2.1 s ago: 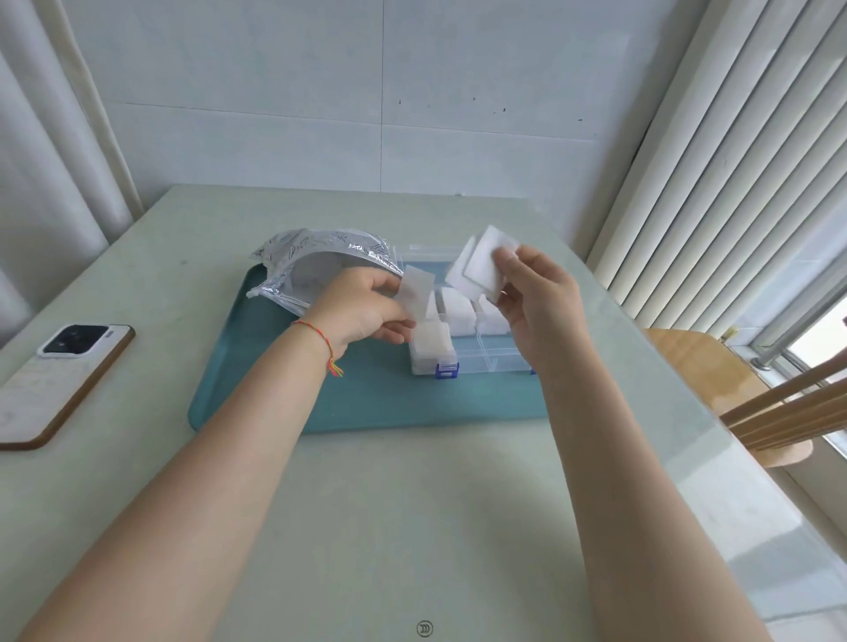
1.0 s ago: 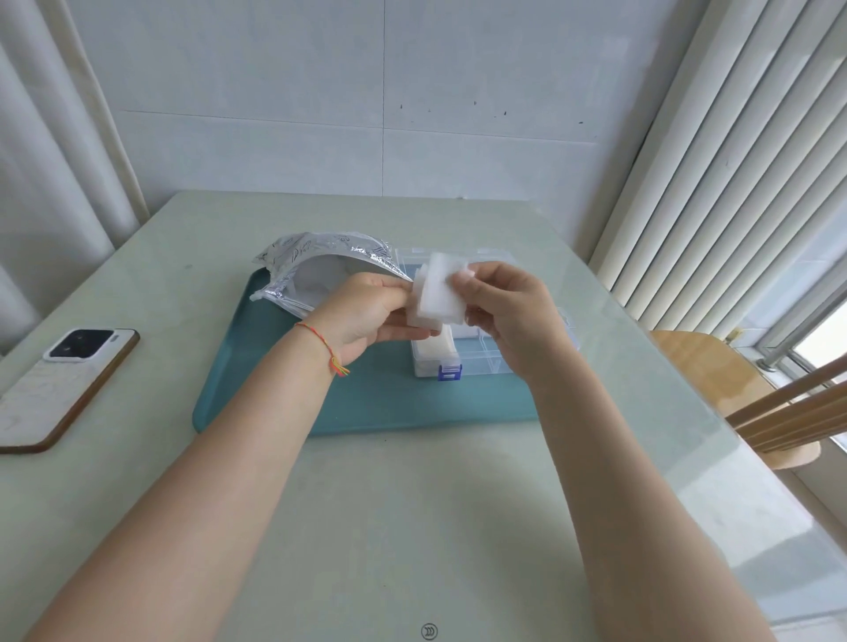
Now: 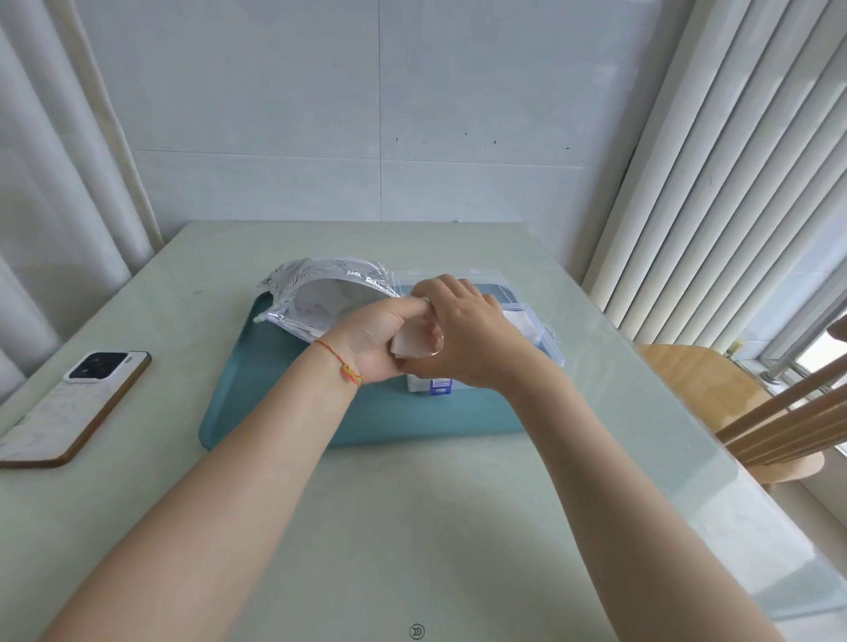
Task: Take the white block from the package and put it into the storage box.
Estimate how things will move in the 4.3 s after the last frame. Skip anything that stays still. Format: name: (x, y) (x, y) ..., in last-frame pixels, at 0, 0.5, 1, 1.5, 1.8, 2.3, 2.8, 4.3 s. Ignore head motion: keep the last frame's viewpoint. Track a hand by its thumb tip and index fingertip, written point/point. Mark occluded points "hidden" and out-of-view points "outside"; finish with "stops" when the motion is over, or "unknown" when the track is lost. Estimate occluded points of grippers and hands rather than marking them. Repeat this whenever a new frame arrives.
silver foil pouch: (327, 295) (327, 295) (327, 295) (327, 295) (327, 295) (327, 295) (322, 300) (314, 280)
stack of white square pads: (416, 338) (442, 298) (471, 343) (460, 361) stops
left hand: (439, 321)/(440, 318) (477, 325)/(480, 307) (429, 333)/(439, 331) (433, 344)/(452, 347) (454, 351)/(447, 368) (443, 344)/(450, 360) (264, 319)/(280, 313) (385, 312)/(385, 322)
right hand: (396, 361)/(411, 293) (455, 303)/(440, 298) (481, 324)/(476, 325) (465, 361)/(475, 358) (472, 356)/(477, 364) (461, 321)/(470, 350) (366, 314)/(355, 327) (421, 303)/(403, 302)

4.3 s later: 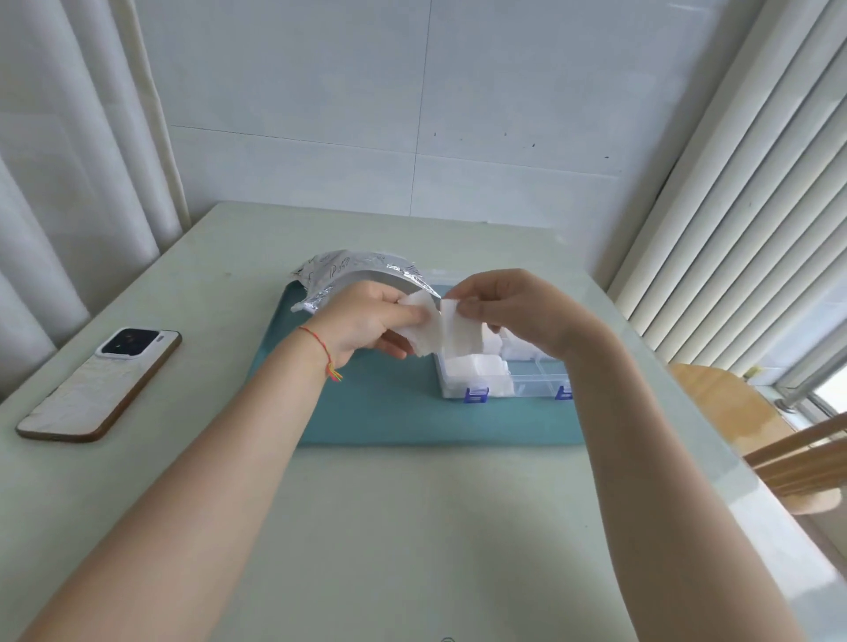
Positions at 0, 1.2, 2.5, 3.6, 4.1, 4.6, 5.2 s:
stack of white square pads: (441, 326) (432, 284) (449, 285) (466, 300) (464, 306) (505, 312) (509, 364)
left hand: (424, 314)/(423, 323) (461, 299)/(448, 283) (443, 258)/(471, 276) (471, 278)/(482, 292) (459, 295)/(473, 302) (482, 324)/(481, 324) (476, 356)/(478, 343)
right hand: (462, 308)/(444, 305) (433, 308)/(439, 292) (440, 253)/(462, 272) (480, 242)/(494, 290) (457, 262)/(476, 289) (498, 312)/(503, 299) (505, 354)/(497, 352)

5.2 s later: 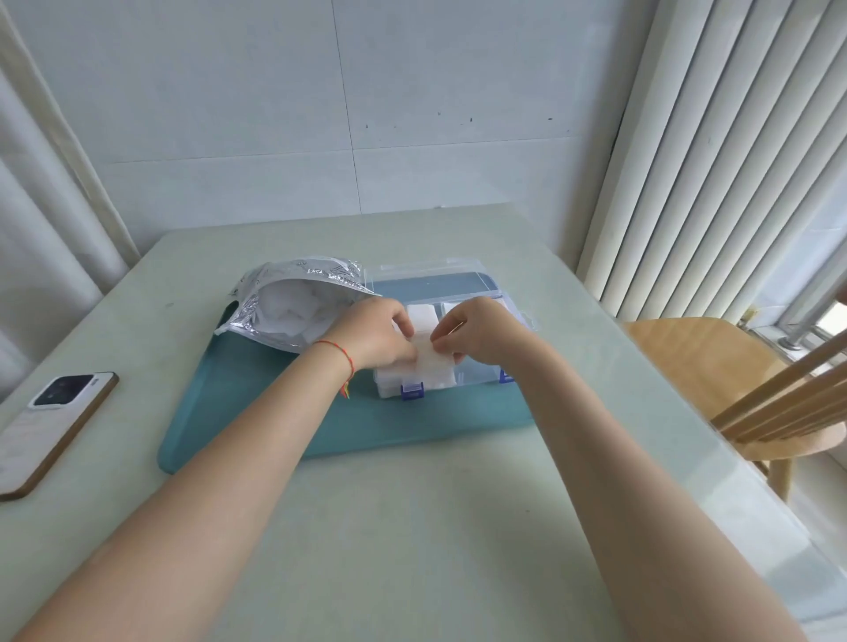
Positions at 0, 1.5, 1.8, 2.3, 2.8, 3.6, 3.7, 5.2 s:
silver foil pouch: (296, 302) (292, 291) (286, 270) (289, 298) (281, 303) stops
stack of white square pads: (433, 355) hidden hidden hidden (418, 365) hidden hidden hidden
stack of white square pads: hidden hidden hidden (289, 304) (362, 319) (341, 349) (341, 348) (357, 361)
left hand: (412, 349)/(412, 336) (227, 302)/(245, 278) (231, 297)/(244, 288) (230, 293)/(256, 293) (325, 295)/(335, 333) (325, 329)/(352, 329) (323, 330)/(352, 328) (328, 346)/(354, 346)
right hand: (443, 343)/(435, 342) (318, 301)/(301, 286) (274, 306)/(268, 314) (309, 303)/(297, 297) (374, 317)/(371, 312) (355, 361)/(362, 347) (349, 364)/(352, 349) (365, 351)/(371, 353)

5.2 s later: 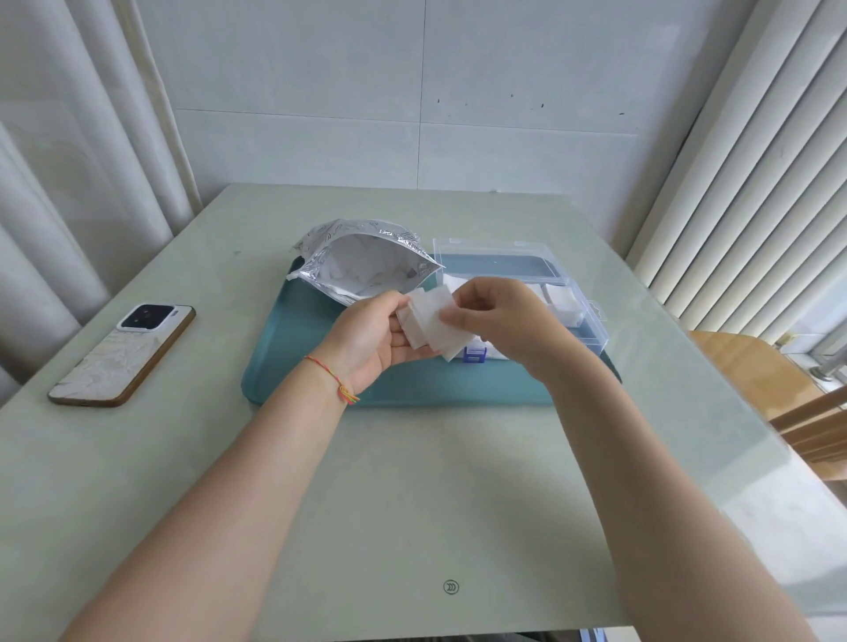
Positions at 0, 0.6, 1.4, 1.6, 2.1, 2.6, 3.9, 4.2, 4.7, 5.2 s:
stack of white square pads: (435, 320) (447, 292) (408, 338) (406, 334) (401, 335) (406, 331) (454, 296) (491, 294) (504, 323) (499, 326)
left hand: (407, 304)/(431, 307) (398, 297)/(426, 302) (429, 310)/(445, 308) (436, 307)/(447, 302) (447, 322)/(444, 311) (446, 318)/(447, 309) (521, 291)/(526, 282) (555, 240)/(565, 268) (480, 310)/(490, 311) (478, 309)/(489, 302)
right hand: (447, 311)/(453, 313) (464, 294)/(463, 286) (382, 374)/(391, 271) (391, 363)/(395, 270) (391, 373)/(391, 288) (393, 366)/(395, 291) (471, 309)/(454, 272) (510, 269)/(500, 265) (519, 303)/(505, 301) (513, 306)/(517, 303)

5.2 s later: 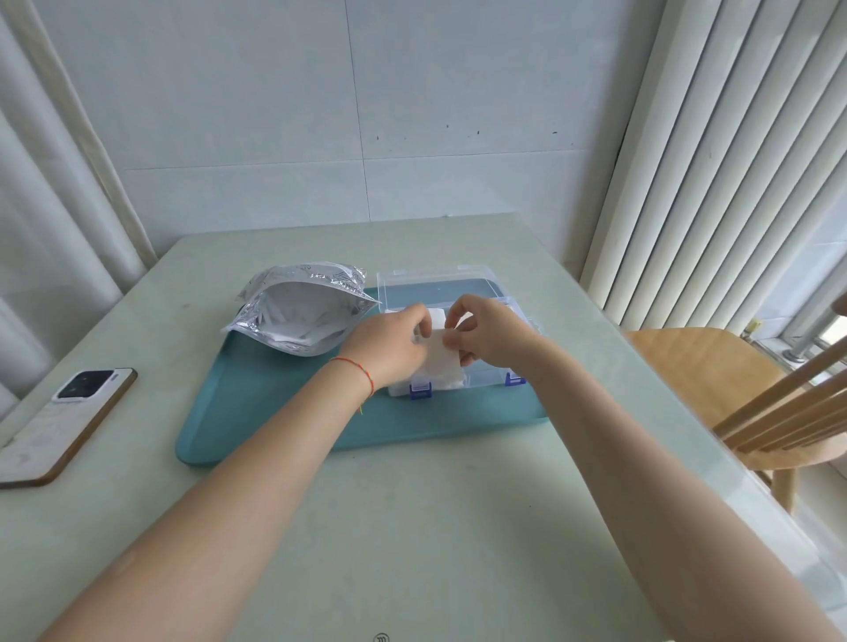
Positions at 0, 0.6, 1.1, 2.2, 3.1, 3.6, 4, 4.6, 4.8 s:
silver foil pouch: (299, 307) (299, 307) (299, 307) (266, 294) (204, 313) stops
stack of white square pads: (439, 355) (445, 363) (447, 373) (444, 360) hidden hidden hidden hidden hidden
stack of white square pads: hidden hidden hidden hidden (295, 318) (291, 361) (300, 370) (301, 369) (295, 375)
left hand: (413, 342)/(425, 334) (424, 351)/(428, 364) (418, 348)/(424, 362) (234, 329)/(243, 294) (286, 297)/(290, 312) (276, 353)/(284, 359) (278, 352)/(298, 348) (286, 363)/(307, 358) (285, 340)/(317, 352)
right hand: (450, 335)/(453, 331) (456, 331)/(447, 337) (425, 337)/(453, 375) (292, 332)/(288, 317) (281, 346)/(278, 348) (332, 382)/(308, 370) (313, 355)/(302, 352) (322, 343)/(308, 324) (309, 353)/(302, 340)

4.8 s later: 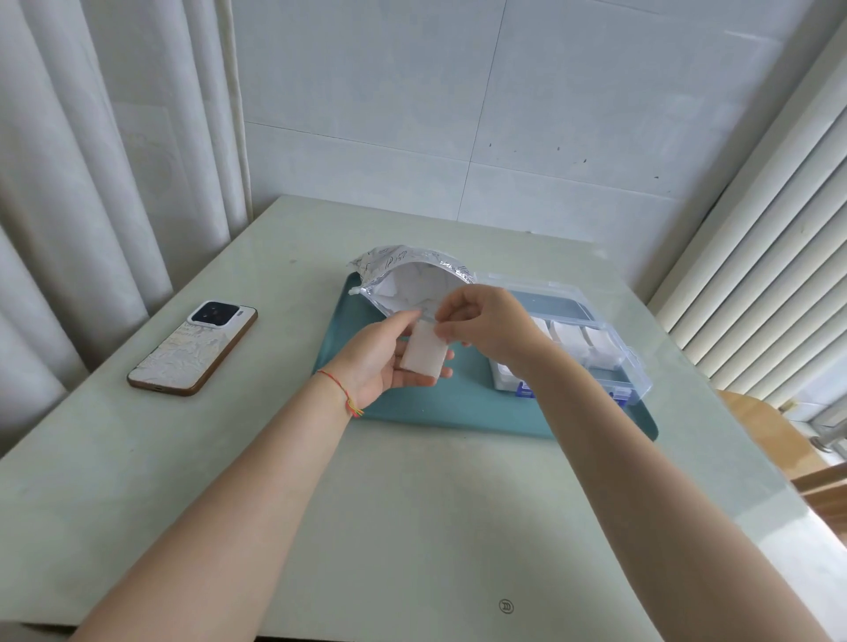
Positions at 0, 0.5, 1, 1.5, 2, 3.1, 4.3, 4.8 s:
silver foil pouch: (412, 281) (412, 281) (415, 285) (426, 264) (416, 262) (435, 289) stops
stack of white square pads: (423, 349) (422, 344) (391, 293) (388, 270) (384, 267) (440, 331) (457, 371) (457, 370)
left hand: (424, 315)/(444, 333) (426, 346)/(435, 332) (382, 295)/(388, 297) (373, 275)/(359, 281) (376, 269)/(357, 281) (434, 310)/(453, 309) (472, 303)/(502, 353) (462, 299)/(502, 340)
right hand: (440, 333)/(440, 320) (405, 377)/(419, 313) (458, 307)/(441, 267) (418, 287)/(408, 273) (417, 282)/(415, 282) (477, 336)/(480, 341) (479, 346)/(469, 341) (436, 406)/(437, 323)

